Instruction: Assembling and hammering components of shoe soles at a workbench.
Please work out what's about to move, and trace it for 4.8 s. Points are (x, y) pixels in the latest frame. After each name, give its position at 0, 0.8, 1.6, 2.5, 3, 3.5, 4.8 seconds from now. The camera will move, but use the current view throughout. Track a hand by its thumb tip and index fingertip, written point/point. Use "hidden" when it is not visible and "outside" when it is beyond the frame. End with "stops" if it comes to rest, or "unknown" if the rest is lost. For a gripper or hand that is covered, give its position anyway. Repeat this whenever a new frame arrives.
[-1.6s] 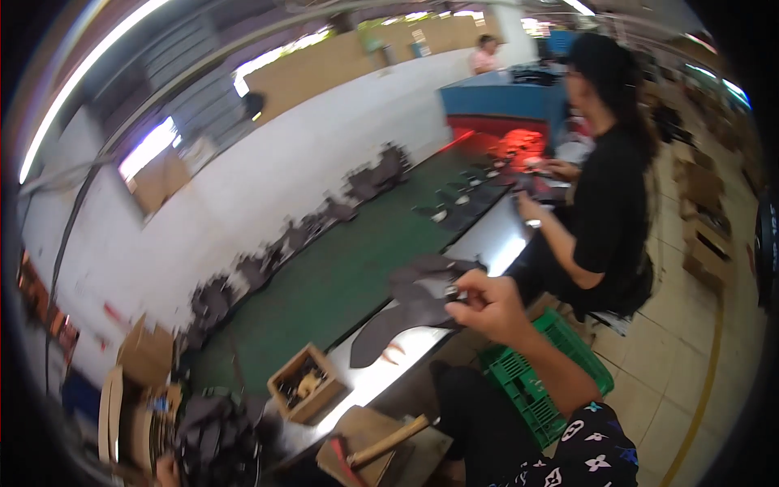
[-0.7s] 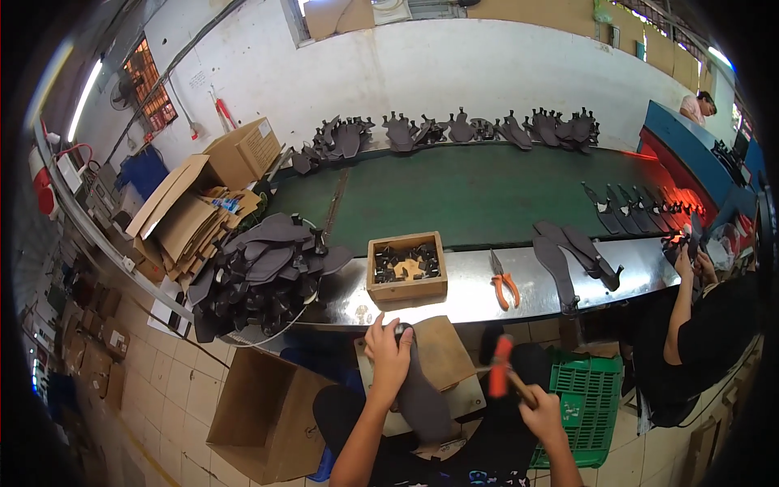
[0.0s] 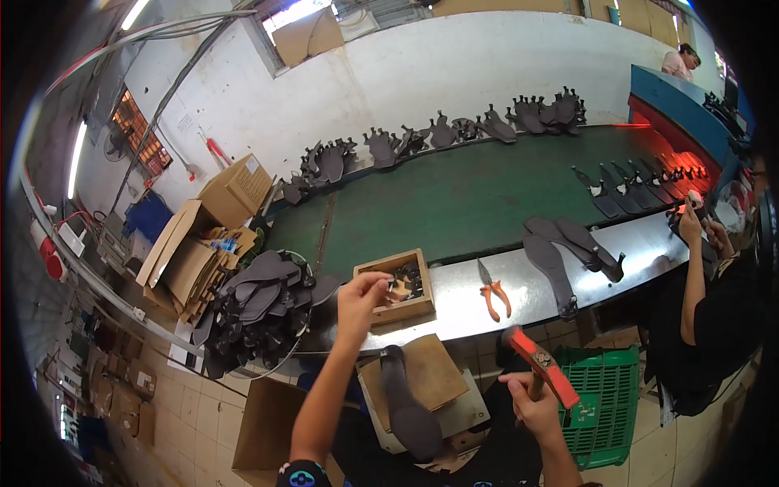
red-headed hammer with wooden handle: (539, 369) (496, 388) (411, 354) (406, 369) (435, 376) (425, 354) (428, 367)
dark gray heeled shoe sole: (408, 405) (408, 405) (432, 416) (428, 416) (422, 412) (428, 449) (418, 408)
small black heel tip: (389, 286) (412, 432) (400, 369) (403, 366) (403, 364) (423, 411) (401, 358)
left hand: (384, 279)/(389, 279) (423, 447)/(393, 427) (407, 370)/(402, 358) (404, 370)/(404, 361) (416, 383)/(372, 341) (425, 426)/(428, 419) (404, 368)/(398, 358)
right hand: (512, 381)/(505, 381) (422, 444)/(419, 426) (413, 369)/(414, 361) (432, 403)/(418, 373) (429, 405)/(412, 380) (449, 377)/(432, 350) (453, 401)/(451, 385)

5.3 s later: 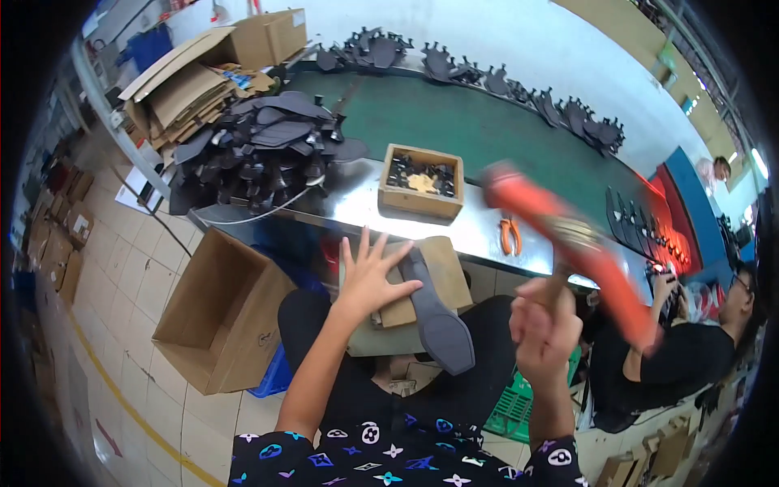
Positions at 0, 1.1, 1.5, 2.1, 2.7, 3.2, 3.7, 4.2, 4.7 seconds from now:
red-headed hammer with wooden handle: (567, 250) (413, 288) (413, 288) (413, 288) (413, 288) (413, 288) (413, 288) (413, 288) (491, 313)
dark gray heeled shoe sole: (437, 314) (448, 434) (451, 462) (437, 403) (536, 383) (544, 373) stops
dark gray heeled shoe sole: hidden hidden hidden hidden hidden (599, 237) (620, 226) (433, 310) (412, 313)
small black heel tip: (413, 254) (464, 394) (492, 436) (449, 347) hidden hidden hidden hidden hidden
left hand: (418, 293)/(408, 251) (460, 417)/(446, 425) (478, 449)/(486, 459) (455, 362)/(462, 358) (503, 372)/(509, 340) (479, 341)/(485, 316) (435, 316)/(432, 295) (430, 323)/(436, 270) (416, 265)/(394, 230)
right hand: (516, 307)/(519, 294) (476, 404)/(448, 390) (495, 448)/(485, 427) (491, 404)/(467, 359) (551, 364)/(568, 361) (626, 221)/(636, 222) (641, 231)/(642, 220) (490, 386)/(464, 326) (493, 346)/(505, 326)

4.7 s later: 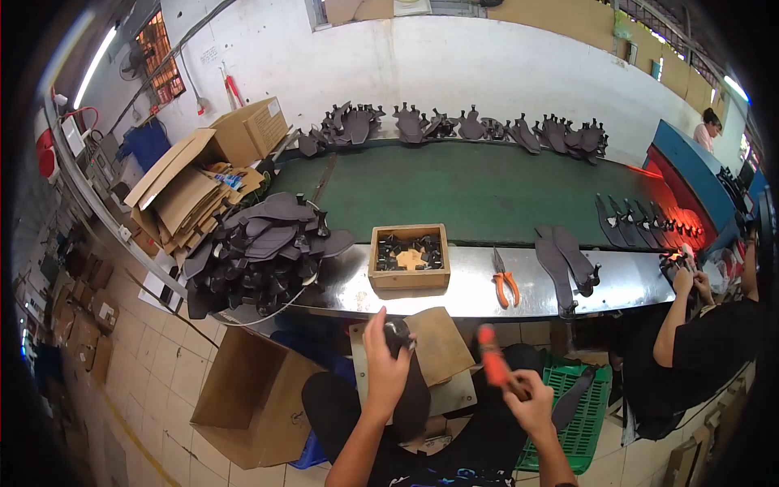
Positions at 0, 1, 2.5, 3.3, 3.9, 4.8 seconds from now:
red-headed hammer with wooden handle: (497, 363) (551, 369) (465, 297) (401, 336) (396, 341) (414, 300)
dark gray heeled shoe sole: (409, 384) (421, 384) (409, 383) (423, 398) stops
small black heel tip: hidden (434, 270) (422, 335) hidden hidden (410, 336)
left hand: (411, 337)/(385, 310) (436, 277)/(429, 274) (404, 334)/(395, 320) (417, 344)/(406, 330) (411, 347)/(411, 330) (422, 351)/(410, 331)
right hand: (505, 392)/(513, 372) (511, 373)/(502, 366) (431, 344)/(429, 338) (427, 347)/(417, 331) (425, 347)/(422, 336) (418, 336)/(419, 328)

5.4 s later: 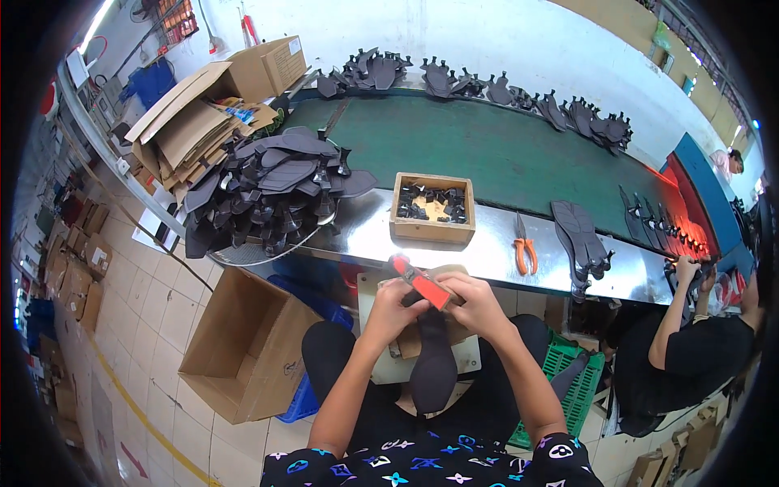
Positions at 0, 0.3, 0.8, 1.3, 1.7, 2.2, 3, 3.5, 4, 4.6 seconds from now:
red-headed hammer with wooden handle: (425, 285) (435, 274) (446, 295) (525, 315) (470, 297) (424, 313) stops
dark gray heeled shoe sole: (433, 359) (433, 358) (435, 360) (435, 352) (440, 362) (440, 441) (448, 469) (455, 427) (343, 366) hidden
small black heel tip: (431, 293) (431, 293) (430, 293) (430, 293) (441, 321) (464, 397) (480, 424) hidden hidden hidden
left hand: (428, 303)/(424, 285) (428, 303)/(428, 283) (429, 305)/(430, 289) (433, 325)/(398, 262) (434, 323)/(437, 312) (458, 415)/(471, 420) (469, 447)/(491, 453) (449, 398)/(463, 383) (335, 360)/(339, 335) (192, 163)/(194, 164)
right hand: (438, 301)/(437, 289) (445, 304)/(445, 279) (463, 344)/(464, 304) (491, 358)/(500, 314) (475, 336)/(480, 291) (475, 410)/(455, 389) (504, 407)/(456, 426) (477, 384)/(464, 369) (468, 360)/(487, 308) (593, 280)/(610, 277)

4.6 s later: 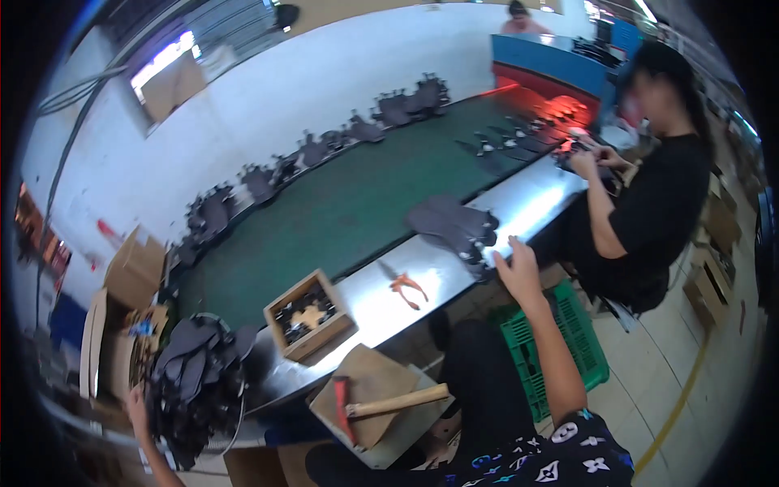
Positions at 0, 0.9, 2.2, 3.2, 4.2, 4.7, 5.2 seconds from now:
red-headed hammer with wooden handle: (359, 410) (368, 400) (430, 341) (351, 383) (352, 378) (357, 390) (371, 371)
dark gray heeled shoe sole: (463, 228) (317, 467) (361, 414) (405, 418) (400, 422) stops
small black heel tip: hidden hidden (375, 407) hidden (353, 381) (351, 380) (358, 385)
left hand: (138, 389)/(140, 388) (323, 465)/(276, 451) (367, 423)/(374, 416) (362, 387)/(352, 377) (356, 388)/(349, 376) (373, 392)/(311, 371) (365, 398)/(354, 384)
right hand: (495, 254)/(510, 235) (404, 408)/(388, 362) (397, 402)/(380, 385) (362, 384)/(349, 376) (385, 402)/(359, 374) (387, 405)/(366, 377) (398, 395)/(368, 372)

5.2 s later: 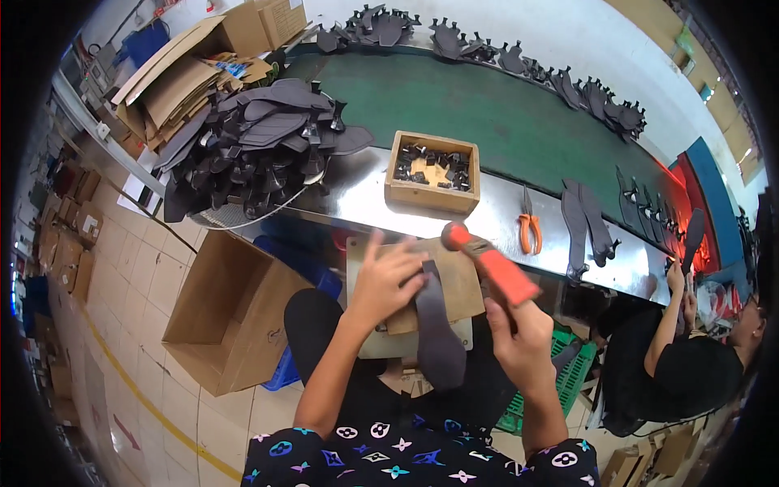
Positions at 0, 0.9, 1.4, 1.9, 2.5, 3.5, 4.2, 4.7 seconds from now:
red-headed hammer with wooden handle: (493, 265) (423, 291) (423, 291) (423, 291) (422, 294) (539, 288) (510, 251) (462, 231)
dark gray heeled shoe sole: (437, 326) (436, 464) (350, 220) (287, 103) (280, 125) stops
dark gray heeled shoe sole: hidden hidden hidden (596, 211) (376, 313) (446, 298) (423, 297) (429, 330)
small black heel tip: (428, 265) (478, 425) hidden hidden hidden hidden hidden hidden
small black heel tip: hidden hidden hidden hidden hidden (468, 219) (466, 267) (433, 256)
left hand: (425, 282)/(425, 262) (463, 443)/(477, 455) (353, 178)/(349, 166) (296, 107)/(303, 75) (402, 310)/(335, 244) (459, 225)/(463, 218) (438, 247)/(428, 227) (430, 265)/(425, 248)
right hand: (490, 306)/(497, 264) (481, 437)/(463, 418) (592, 299)/(585, 295) (593, 230)/(600, 231) (446, 331)/(466, 293) (509, 296)/(505, 277) (471, 275)/(468, 267) (446, 254)/(443, 247)

